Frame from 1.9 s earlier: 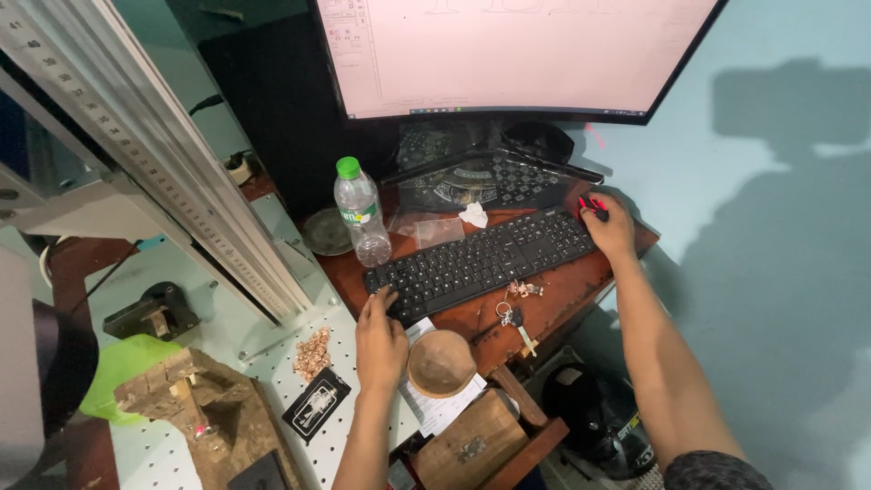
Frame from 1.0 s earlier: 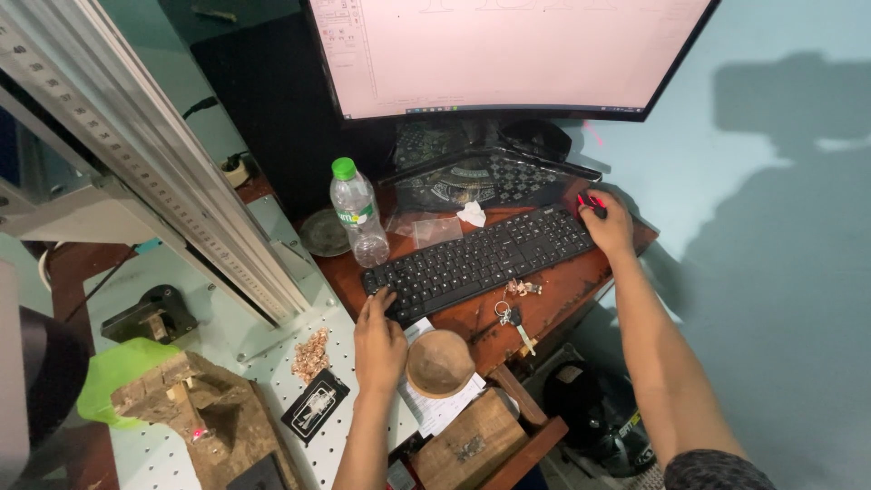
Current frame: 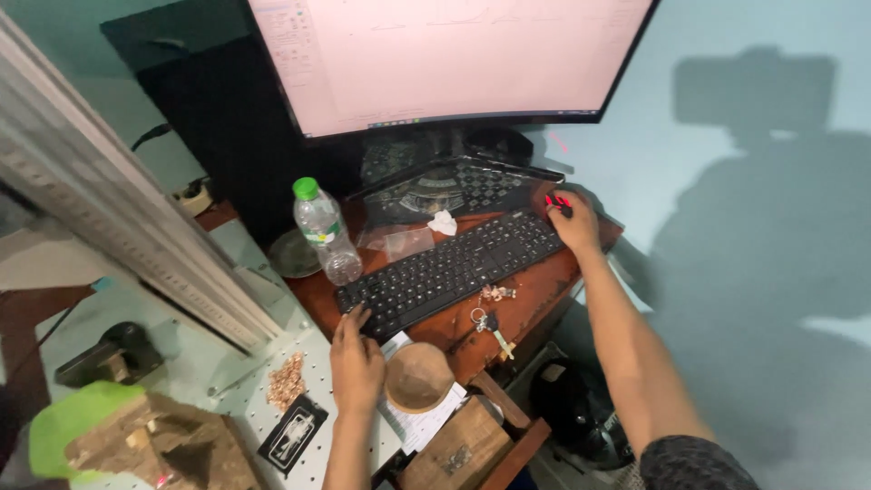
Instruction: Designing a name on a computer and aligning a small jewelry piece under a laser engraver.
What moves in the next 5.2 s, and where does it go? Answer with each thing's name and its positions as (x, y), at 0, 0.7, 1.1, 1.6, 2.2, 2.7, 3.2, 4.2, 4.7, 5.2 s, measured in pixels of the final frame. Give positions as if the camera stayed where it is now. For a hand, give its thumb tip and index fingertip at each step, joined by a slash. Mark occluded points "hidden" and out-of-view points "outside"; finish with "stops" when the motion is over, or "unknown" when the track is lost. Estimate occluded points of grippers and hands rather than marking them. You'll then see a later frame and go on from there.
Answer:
left hand: (365, 342)/(360, 306) (364, 342)/(360, 308) (365, 344)/(358, 308) (364, 345)/(358, 309) (357, 349)/(359, 318) (361, 359)/(363, 327) (369, 354)/(359, 324) stops

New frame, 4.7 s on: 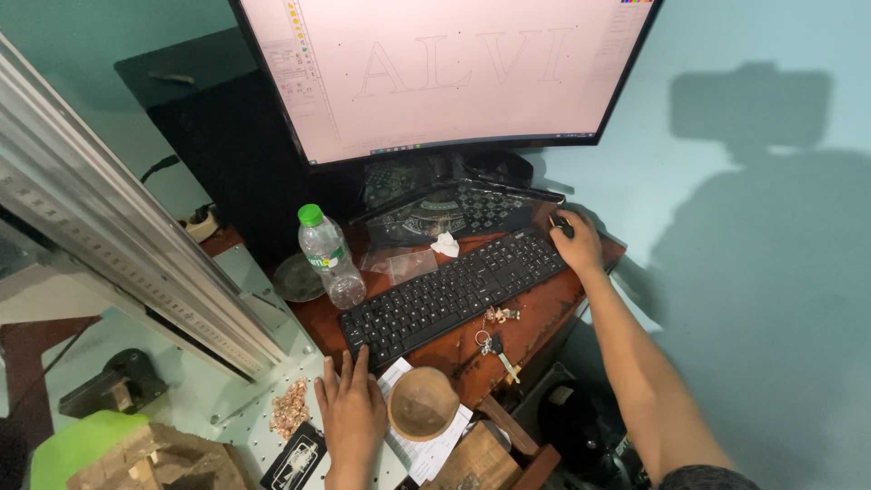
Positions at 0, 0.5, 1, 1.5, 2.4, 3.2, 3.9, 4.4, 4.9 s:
right hand: (556, 228)/(557, 212) (556, 228)/(555, 214) (555, 227)/(557, 211) (559, 264)/(546, 265) (563, 258)/(547, 261) (576, 253)/(569, 246) (560, 230)/(563, 209) (562, 227)/(568, 206) (559, 225)/(571, 204)

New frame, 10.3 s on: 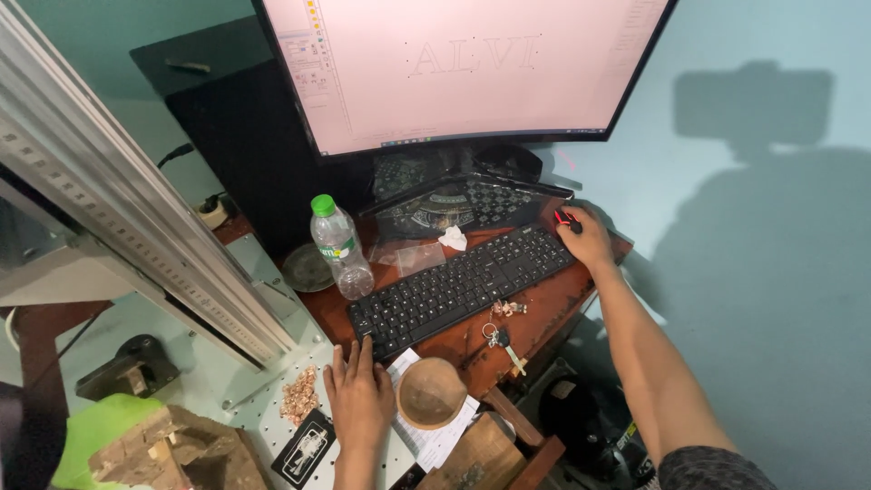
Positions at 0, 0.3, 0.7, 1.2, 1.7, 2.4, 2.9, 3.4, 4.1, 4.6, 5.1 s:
right hand: (563, 225)/(561, 207) (562, 226)/(561, 208) (572, 219)/(576, 201) (575, 257)/(559, 254) (570, 218)/(577, 208) (566, 224)/(572, 207) (568, 225)/(574, 208) (569, 227)/(567, 211) (568, 224)/(572, 204) (563, 222)/(574, 204) (589, 213)/(593, 207)

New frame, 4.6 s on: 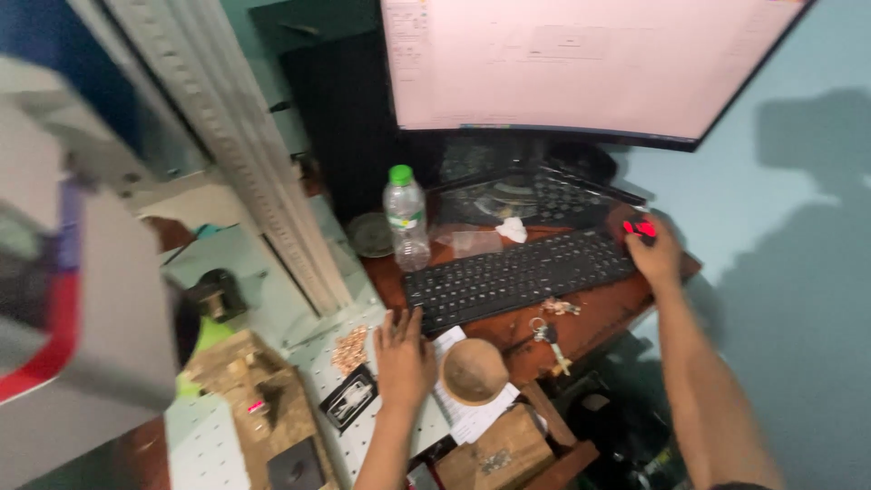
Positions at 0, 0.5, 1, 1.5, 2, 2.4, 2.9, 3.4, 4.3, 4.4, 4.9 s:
wooden jig with black square plate: (263, 423) (263, 423) (263, 423) (263, 423) (263, 423) (263, 423) (263, 423) (263, 423) (269, 477) (268, 479) outside
left hand: (427, 343)/(417, 308) (413, 342)/(408, 311) outside/(390, 465) outside outside outside outside outside outside stops
right hand: (630, 231)/(645, 214) (662, 225)/(667, 219) (546, 368)/(529, 361) outside/(343, 456) outside/(330, 468) outside/(329, 466) outside/(329, 467) outside/(326, 467) outside/(327, 453) stops

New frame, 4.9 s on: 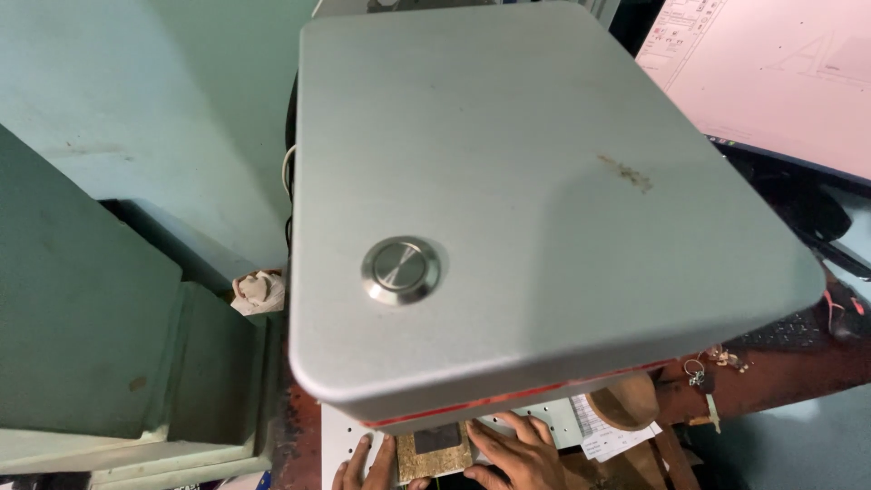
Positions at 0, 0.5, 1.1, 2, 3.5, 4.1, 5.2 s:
black and red computer mouse: (847, 313) (847, 313) (847, 313) (863, 312) (862, 307) outside outside
wooden jig with black square plate: (434, 444) (439, 444) (549, 385) (549, 385) (549, 385) (549, 385) hidden
left hand: (423, 467)/(388, 439) (422, 467)/(390, 440) outside/(368, 451) (594, 299)/(582, 273) (599, 327)/(584, 299) stops
right hand: (467, 461)/(466, 421) (469, 464)/(468, 422) outside/(646, 473) outside (854, 310)/(870, 290) (863, 309)/outside (850, 358)/(831, 344)

